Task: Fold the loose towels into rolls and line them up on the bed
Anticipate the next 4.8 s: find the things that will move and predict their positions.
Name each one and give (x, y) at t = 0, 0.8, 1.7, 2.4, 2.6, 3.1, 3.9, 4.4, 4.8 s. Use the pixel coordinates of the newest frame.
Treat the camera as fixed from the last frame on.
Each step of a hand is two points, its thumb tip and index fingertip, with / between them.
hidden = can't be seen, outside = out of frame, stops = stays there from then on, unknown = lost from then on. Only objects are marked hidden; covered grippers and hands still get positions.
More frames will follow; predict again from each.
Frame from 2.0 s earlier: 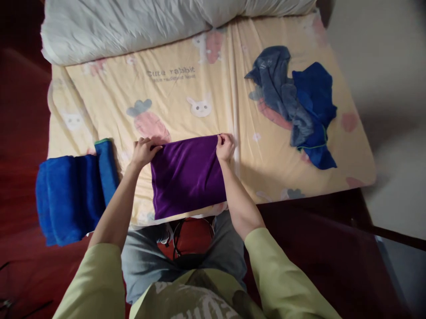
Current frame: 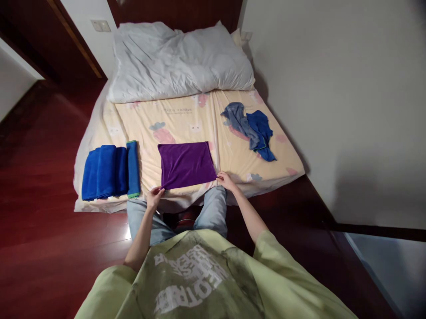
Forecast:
left hand: (165, 187)/(162, 188) (161, 189)/(160, 189) (163, 195)/(163, 194) (164, 157)/(160, 155) (160, 154)/(156, 151) (176, 155)/(172, 149) (177, 171)/(174, 163) (175, 174)/(172, 166) (175, 175)/(172, 166)
right hand: (217, 179)/(215, 179) (215, 175)/(219, 179) (216, 182)/(219, 184) (206, 175)/(207, 166) (205, 174)/(207, 165) (205, 173)/(207, 165) (205, 174)/(207, 165) (206, 145)/(206, 143) (209, 142)/(208, 145)

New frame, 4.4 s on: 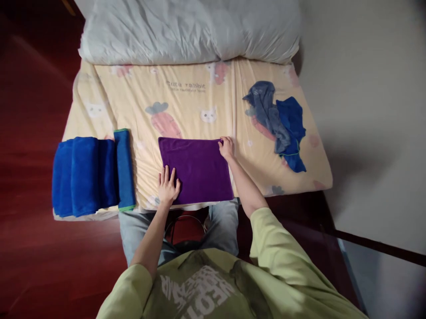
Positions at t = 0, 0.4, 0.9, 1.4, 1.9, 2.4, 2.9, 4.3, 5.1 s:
left hand: (178, 180)/(174, 169) (179, 181)/(175, 169) (180, 181)/(175, 168) (180, 180)/(175, 168) (179, 183)/(176, 171) (163, 205)/(172, 195) (162, 202)/(170, 197) (158, 189)/(159, 189) (160, 187)/(159, 187)
right hand: (220, 143)/(219, 139) (223, 138)/(221, 141) (198, 159)/(202, 148) (209, 150)/(215, 141) (211, 181)/(210, 168) (229, 198)/(221, 190) (231, 196)/(223, 191) (228, 181)/(226, 184) (226, 180)/(226, 180)

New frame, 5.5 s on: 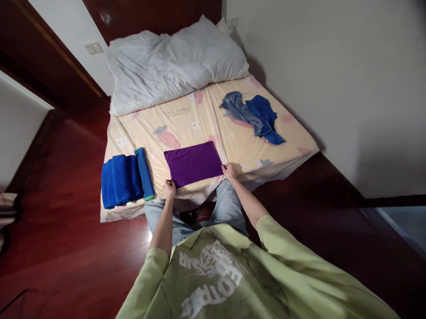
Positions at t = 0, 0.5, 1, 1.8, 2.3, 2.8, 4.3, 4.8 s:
left hand: (172, 181)/(172, 182) (172, 181)/(170, 180) (176, 192)/(177, 181) (178, 184)/(181, 179) (174, 187)/(180, 181) (174, 195)/(179, 188) (170, 180)/(171, 181) (170, 181)/(171, 182)
right hand: (223, 166)/(224, 167) (222, 166)/(224, 166) (223, 177)/(217, 170) (221, 172)/(213, 169) (222, 173)/(215, 170) (227, 182)/(217, 181) (221, 168)/(221, 169) (221, 169)/(221, 171)

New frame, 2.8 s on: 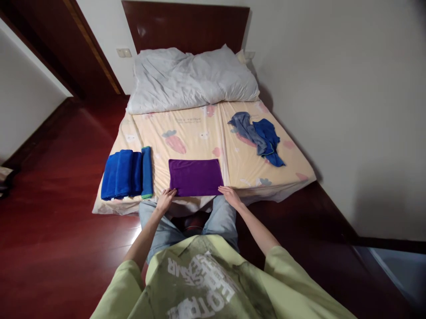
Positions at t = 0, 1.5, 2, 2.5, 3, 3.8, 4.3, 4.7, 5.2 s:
left hand: (171, 197)/(178, 191) (171, 181)/(170, 183) (171, 183)/(171, 184) (171, 185)/(172, 181) (176, 190)/(180, 181) (171, 191)/(173, 188) (169, 183)/(170, 184) stops
right hand: (225, 193)/(216, 190) (222, 179)/(221, 180) (221, 180)/(221, 182) (222, 181)/(220, 176) (219, 185)/(213, 179) (222, 186)/(217, 182) (219, 178)/(219, 178) stops

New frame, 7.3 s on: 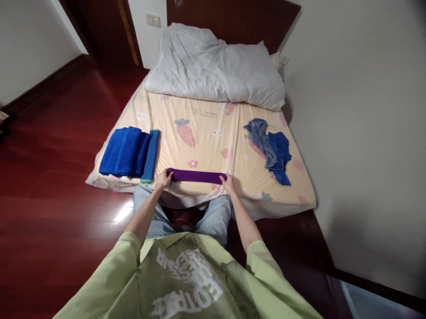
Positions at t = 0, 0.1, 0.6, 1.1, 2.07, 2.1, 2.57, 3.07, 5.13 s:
purple towel: (196, 176) (196, 177) (197, 175) (199, 174) (179, 187) (177, 184) (145, 154) (143, 148) (154, 153)
blue towel: (280, 147) (280, 147) (280, 147) (280, 147) (280, 147) (280, 147) (280, 147) (280, 147) (259, 157)
left hand: (172, 172)/(170, 172) (172, 171)/(170, 172) (172, 169)/(171, 165) (174, 177)/(180, 170) (171, 219)/(178, 211) (169, 216)/(176, 208) (148, 183)/(154, 176) (147, 184)/(152, 178) unknown
right hand: (220, 176)/(221, 176) (220, 176)/(221, 175) (220, 177)/(219, 171) (217, 181)/(214, 174) (197, 165)/(191, 164) (195, 163)/(189, 162) (155, 138)/(150, 135) (147, 169)/(148, 159) (243, 160)/(237, 156)

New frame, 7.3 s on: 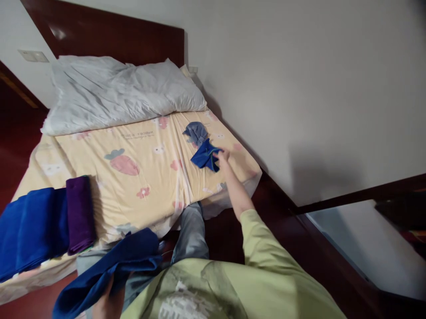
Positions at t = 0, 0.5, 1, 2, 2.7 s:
blue towel: (110, 270) (125, 244) (144, 234) (165, 204) (163, 202)
blue towel with green trim: (207, 156) (223, 170) stops
left hand: (124, 269)/(127, 244) (120, 252)/(124, 241) (126, 237)/(130, 238) (110, 233)/(119, 224) (109, 237)/(101, 228)
right hand: (218, 152)/(214, 148) (190, 195)/(189, 190) (162, 216)/(165, 215) unknown

